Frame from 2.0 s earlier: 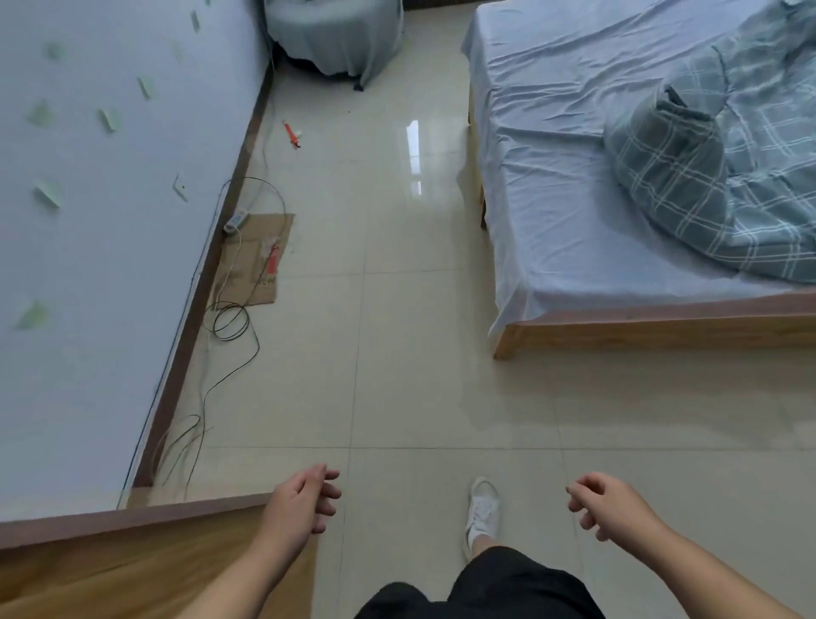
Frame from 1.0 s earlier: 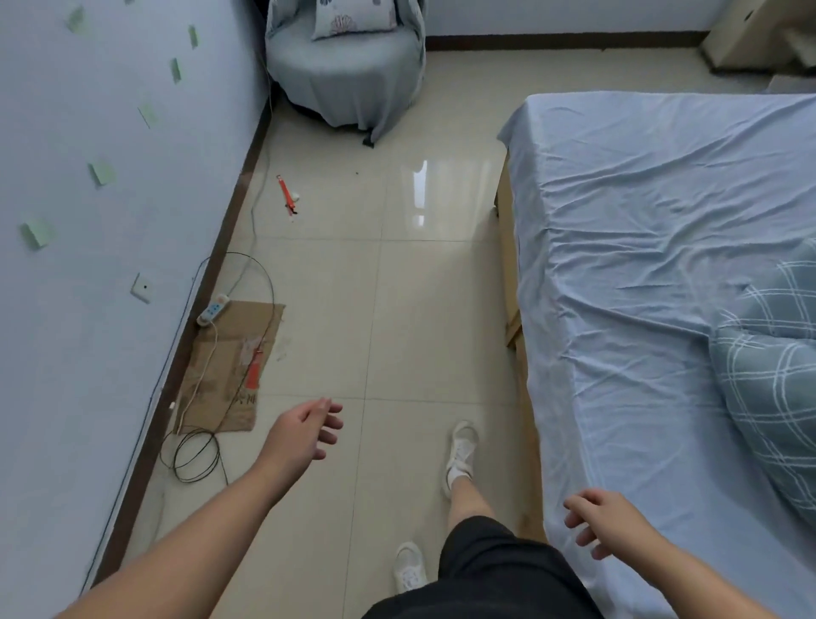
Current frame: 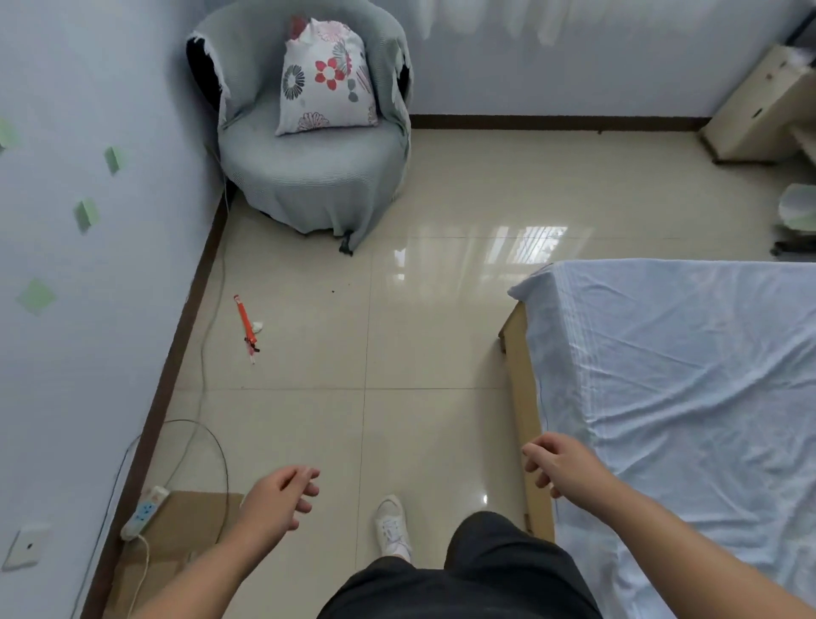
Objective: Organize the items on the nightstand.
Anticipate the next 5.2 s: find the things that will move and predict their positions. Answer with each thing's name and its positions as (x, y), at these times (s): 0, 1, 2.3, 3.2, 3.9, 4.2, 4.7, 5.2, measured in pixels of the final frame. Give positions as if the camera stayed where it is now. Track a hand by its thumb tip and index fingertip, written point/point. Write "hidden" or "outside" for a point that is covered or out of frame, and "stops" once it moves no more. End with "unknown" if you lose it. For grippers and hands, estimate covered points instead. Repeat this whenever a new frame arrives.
left hand: (305, 473)/(318, 480) (374, 184)/(383, 187) (621, 62)/(620, 67) outside outside outside outside outside
right hand: (526, 446)/(523, 457) (523, 148)/(519, 154) (742, 89)/(733, 94) outside outside outside outside outside

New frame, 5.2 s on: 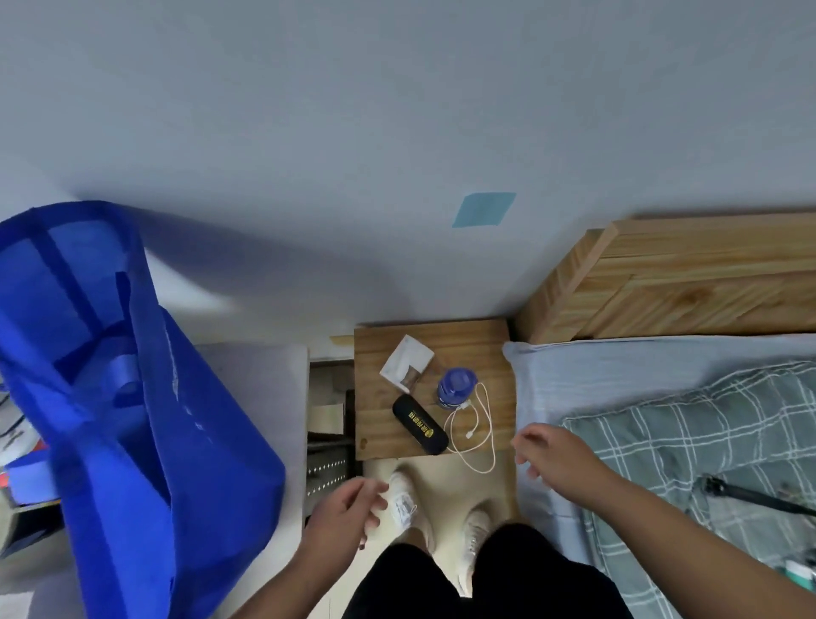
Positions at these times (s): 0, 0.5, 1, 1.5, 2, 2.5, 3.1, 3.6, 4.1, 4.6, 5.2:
white tissue pack: (407, 362) (407, 362) (409, 360) (413, 354) (463, 333) (500, 333) stops
black glasses case: (420, 424) (420, 424) (417, 421) (445, 444) (518, 396) (514, 380) (470, 333) (462, 337) (466, 338) (475, 333) (483, 334)
blue water bottle: (456, 388) (456, 388) (456, 388) (456, 388) (456, 388) (456, 388) (456, 388) (456, 388) (434, 344) (453, 317) (456, 319)
left hand: (371, 484)/(388, 493) (395, 429)/(398, 436) (414, 388)/(385, 360) (419, 376)/(399, 351) (482, 345)/(456, 325) (498, 342)/(484, 313) (413, 375)/(431, 357) (458, 414)/(447, 368) (444, 371)/(432, 349) (458, 343)/(444, 320) (445, 409)/(445, 402)
right hand: (516, 444)/(513, 454) (462, 439)/(461, 442) (416, 448)/(426, 412) (450, 471)/(448, 436) (509, 429)/(514, 409) (498, 410)/(506, 395) (457, 358)/(469, 345) (452, 361)/(471, 333) (456, 371)/(468, 338) (463, 362)/(475, 332) (483, 378)/(489, 371)

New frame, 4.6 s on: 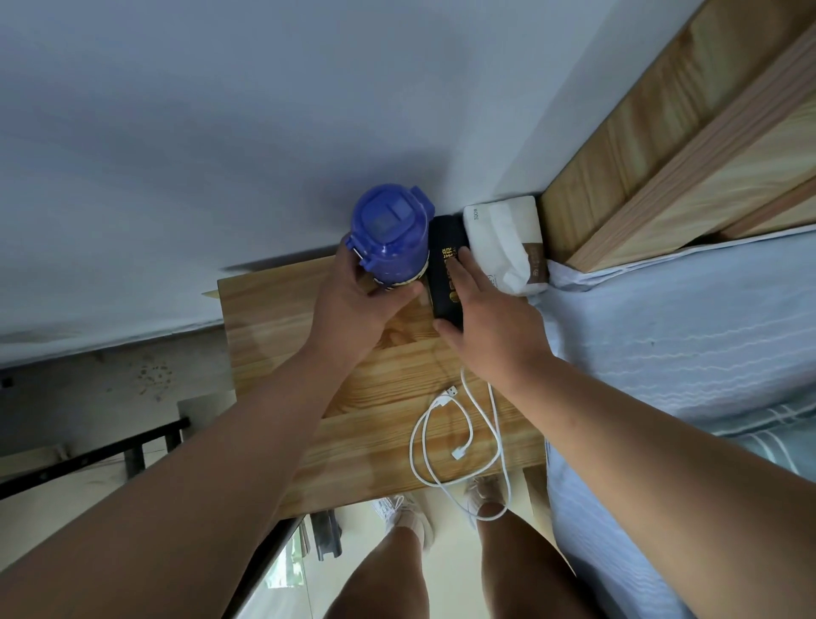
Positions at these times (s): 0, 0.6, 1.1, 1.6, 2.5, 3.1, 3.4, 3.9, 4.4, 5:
left hand: (419, 288)/(385, 239) (410, 416)/(409, 403) (428, 421)/(425, 423) outside unknown
right hand: (437, 319)/(454, 255) (478, 358)/(489, 337) (455, 424)/(453, 447) (480, 570)/(511, 446) unknown

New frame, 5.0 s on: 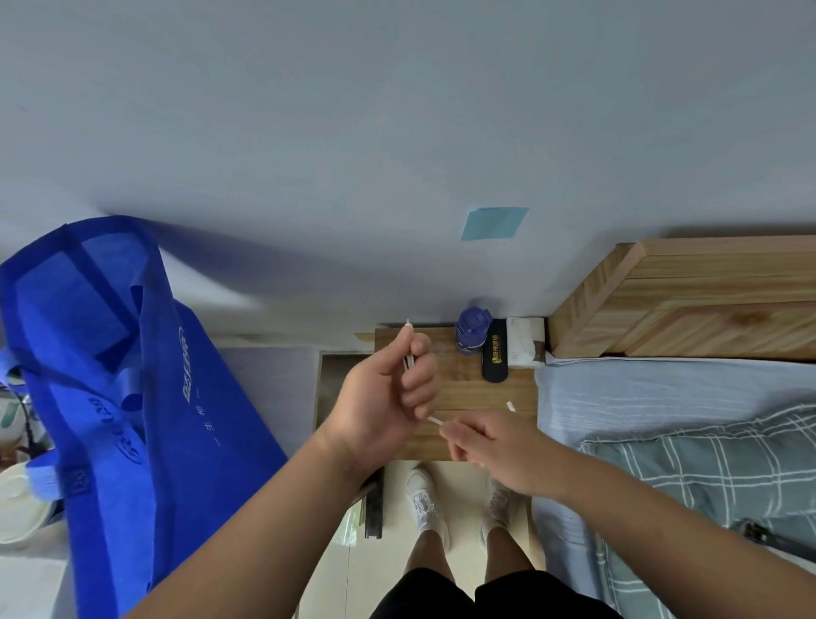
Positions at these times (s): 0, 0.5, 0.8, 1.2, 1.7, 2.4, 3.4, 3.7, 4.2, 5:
white charging cable: (416, 376) (423, 416) (411, 397) (430, 408) (425, 404) (451, 399) (450, 402) (450, 400) (454, 409) (448, 408)
left hand: (417, 329)/(422, 354) (444, 397)/(446, 445) (397, 349)/(413, 367) (420, 356)/(397, 396) (432, 366)/(430, 418) (428, 344)/(443, 376) (406, 368)/(447, 398) (401, 368)/(427, 373) (429, 372)/(461, 394) (432, 390)/(440, 381)
right hand: (438, 424)/(455, 460) (461, 418)/(465, 426) (420, 442)/(420, 477) (441, 415)/(426, 400) (440, 407)/(425, 398) (457, 396)/(441, 388) (464, 395)/(467, 371) (466, 396)/(466, 370) (466, 399)/(466, 378) (461, 406)/(462, 388)

